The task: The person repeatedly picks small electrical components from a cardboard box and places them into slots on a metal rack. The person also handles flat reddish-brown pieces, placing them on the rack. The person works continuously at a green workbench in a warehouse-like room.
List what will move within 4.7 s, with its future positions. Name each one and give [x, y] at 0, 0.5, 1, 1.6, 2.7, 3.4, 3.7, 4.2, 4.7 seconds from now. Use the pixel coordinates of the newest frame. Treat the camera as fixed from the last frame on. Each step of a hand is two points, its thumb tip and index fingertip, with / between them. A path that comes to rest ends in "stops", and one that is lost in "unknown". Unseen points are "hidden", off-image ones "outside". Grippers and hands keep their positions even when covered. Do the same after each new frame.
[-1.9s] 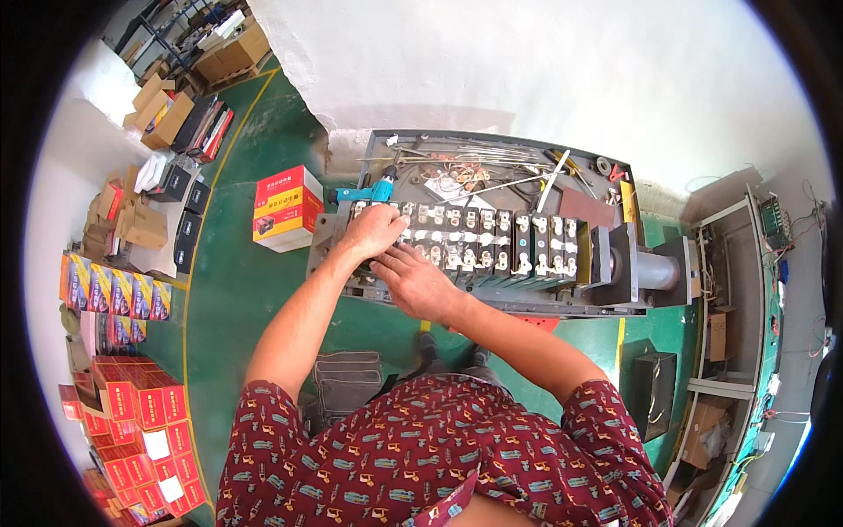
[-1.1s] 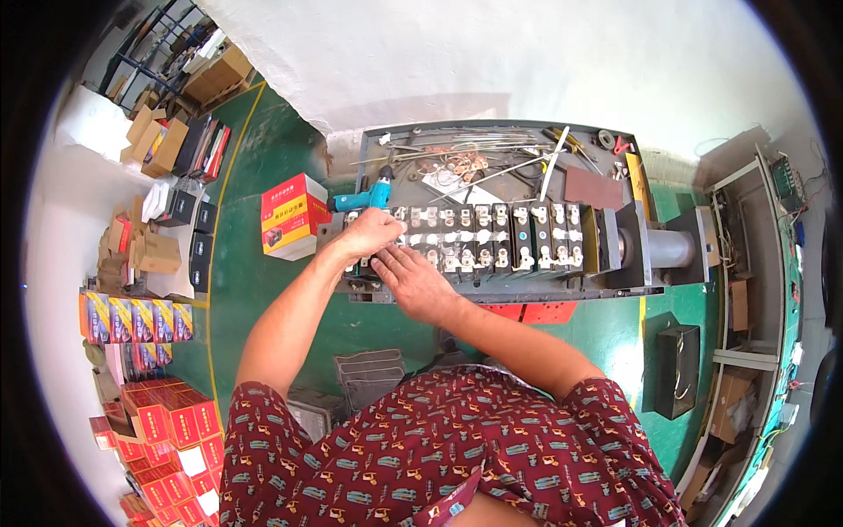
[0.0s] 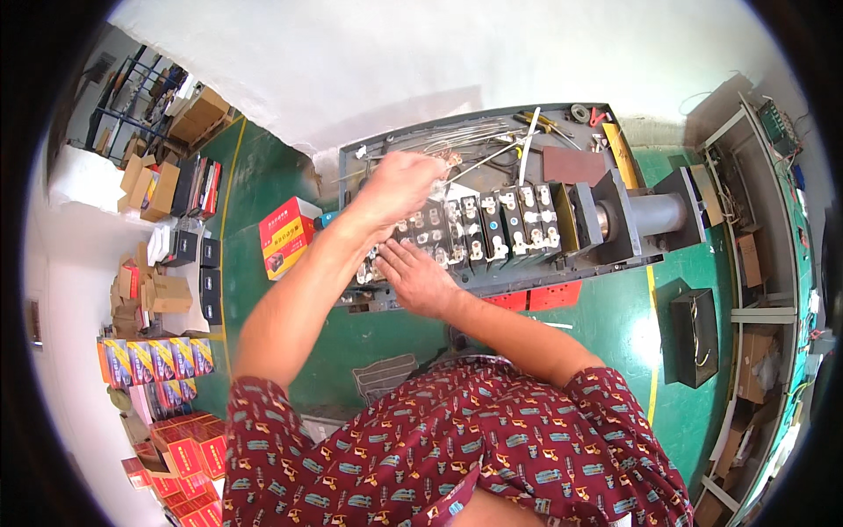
clear tape strip with white patches: [444, 211] [454, 209] [437, 214] [541, 53] [297, 337] [341, 373] hidden hidden hidden
left hand: [444, 165]/[428, 184] [462, 163]/[449, 181] [430, 172]/[416, 191] [483, 12]/[465, 46] [287, 338]/[282, 345] [333, 389]/[329, 382] [415, 356]/[404, 347] [465, 257]/[471, 258] [476, 272]/[473, 268]
right hand: [398, 286]/[381, 259] [410, 289]/[393, 262] [454, 270]/[448, 249] [454, 267]/[450, 251] [424, 234]/[419, 221] [479, 203]/[476, 184] [470, 205]/[466, 194] [461, 201]/[451, 196] [474, 215]/[460, 211]

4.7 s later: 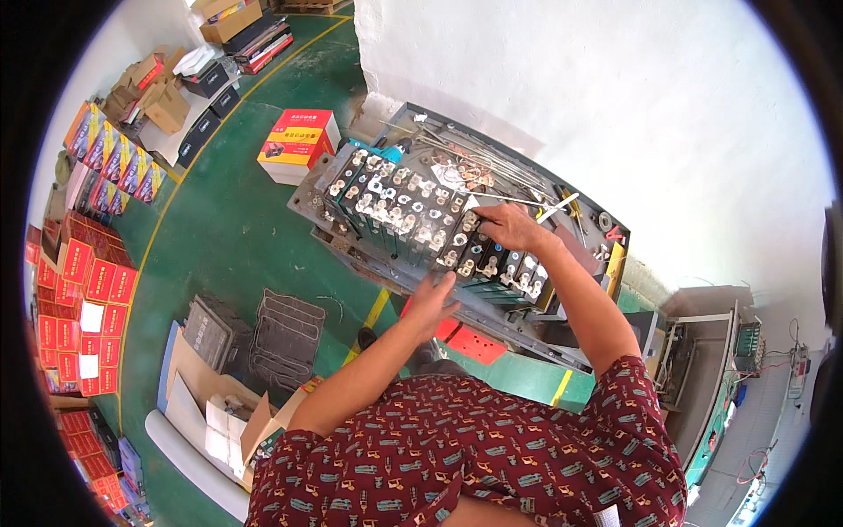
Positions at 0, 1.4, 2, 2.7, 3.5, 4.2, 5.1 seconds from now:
pair of green battery cells: [470, 246] [451, 268] [455, 260] [453, 258] [447, 252] [437, 256] [432, 292]
left hand: [453, 273]/[448, 270] [432, 262]/[429, 269] [440, 251]/[428, 266] [447, 241]/[426, 253] [458, 295]/[431, 254] [450, 301]/[420, 270] [410, 362]/[381, 345]
right hand: [486, 228]/[475, 217] [474, 267]/[465, 233] [475, 262]/[468, 231] [476, 261]/[466, 231] [485, 233]/[464, 206] [488, 233]/[468, 203] [501, 221]/[488, 193]

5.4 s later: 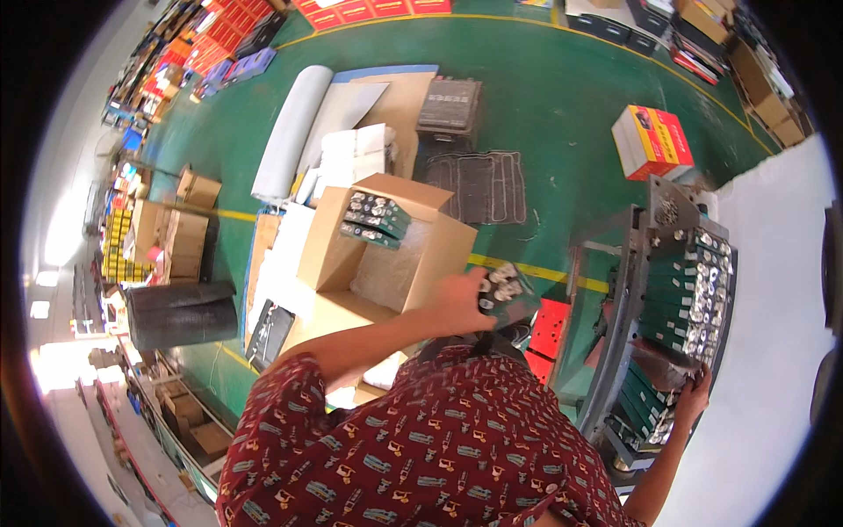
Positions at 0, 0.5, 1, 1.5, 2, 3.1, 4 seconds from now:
pair of green battery cells: [503, 290] [370, 272] [370, 273] [361, 264] [361, 284] [361, 258] [363, 249]
flat reddish-brown sheet: [663, 361] [669, 363] [670, 366] [669, 364] [671, 365] [666, 362] [473, 294]
left hand: [492, 321]/[482, 281] [351, 294]/[358, 258] [354, 278]/[367, 255] [342, 273]/[327, 264] [341, 287]/[339, 288] [352, 266]/[351, 271] [642, 328]/[660, 300]
right hand: [693, 381]/[704, 362] [699, 382]/[711, 360] [699, 386]/[711, 369] [701, 386]/[712, 367] [703, 385]/[715, 367] [699, 373]/[706, 359] [694, 352]/[716, 321]

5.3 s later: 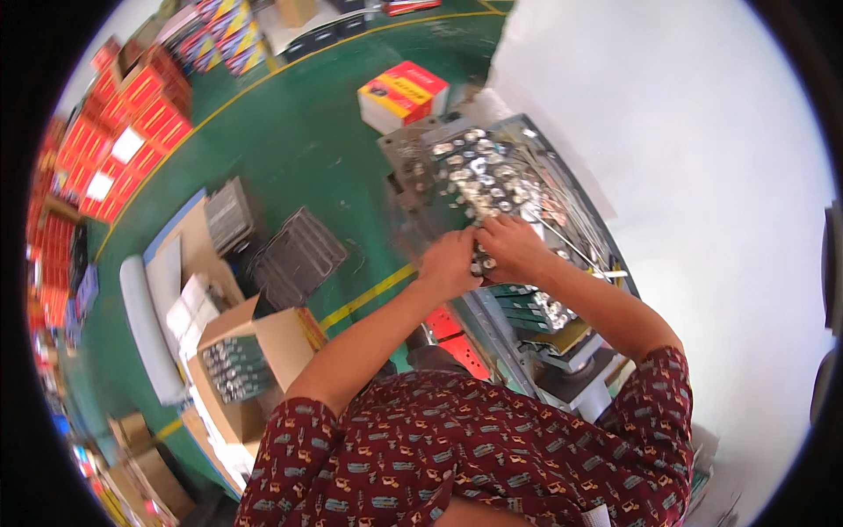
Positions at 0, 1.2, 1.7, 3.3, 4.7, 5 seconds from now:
pair of green battery cells: [483, 256] [239, 436] [245, 423] [253, 402] [255, 408] [246, 399]
left hand: [485, 277]/[476, 241] [245, 438]/[250, 442] [250, 413]/[258, 423] [274, 410]/[248, 407] [251, 416]/[256, 413] [258, 401]/[261, 409]
right hand: [493, 270]/[484, 242] [411, 328]/[405, 315] [416, 330]/[415, 318] [442, 348]/[444, 338] [436, 351]/[435, 340] [441, 344]/[443, 331]

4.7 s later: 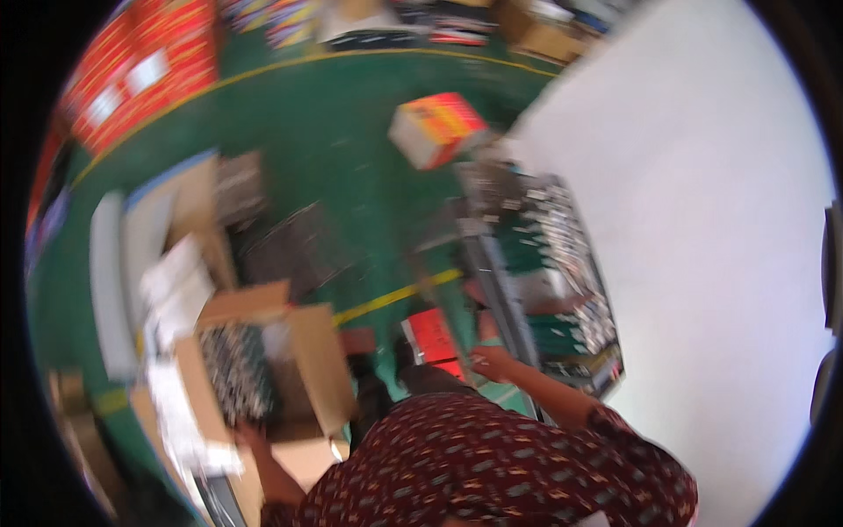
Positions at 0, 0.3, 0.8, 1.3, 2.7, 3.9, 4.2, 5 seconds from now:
pair of green battery cells: [543, 248] [543, 248] [543, 248] [543, 248] [557, 249] [546, 260] [536, 262] [530, 281]
flat reddish-brown sheet: hidden hidden [292, 408] [364, 278] [605, 299] stops
left hand: [232, 414]/[235, 410] [250, 400]/[250, 409] [272, 411]/[277, 413] [343, 322]/[323, 280] [534, 277]/[526, 245] [530, 244]/[520, 252] [526, 240]/[512, 252] [508, 240]/[504, 246]
right hand: [471, 368]/[468, 358] [481, 362]/[479, 351] [462, 366]/[459, 354] [454, 346]/[440, 343] [568, 264]/[569, 236] [562, 282]/[562, 253] [548, 289]/[548, 256] [537, 303]/[528, 268]

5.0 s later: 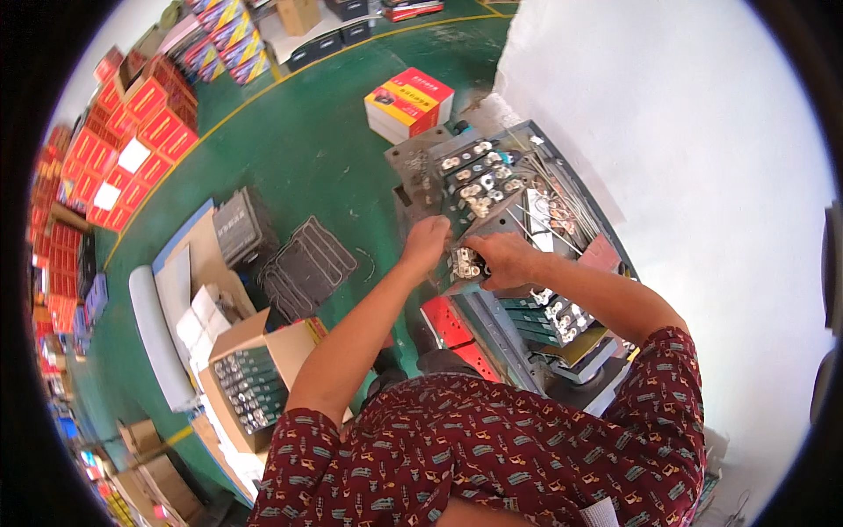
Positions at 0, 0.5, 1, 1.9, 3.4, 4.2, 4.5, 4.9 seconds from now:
pair of green battery cells: [468, 263] [358, 316] [253, 423] [259, 434] [284, 435] [269, 440] stops
left hand: [445, 219]/[449, 226] [341, 346]/[339, 335] [290, 426]/[284, 429] [280, 437]/[282, 436] [279, 440]/[270, 462] [300, 415]/[272, 418] [331, 401]/[302, 387] [314, 365]/[291, 345]
right hand: [485, 286]/[467, 247] [382, 322]/[368, 276] [261, 418]/[245, 391] [273, 440]/[261, 422] [306, 413]/[307, 403] [326, 394]/[324, 387] [344, 350]/[340, 334] [526, 203]/[531, 183]

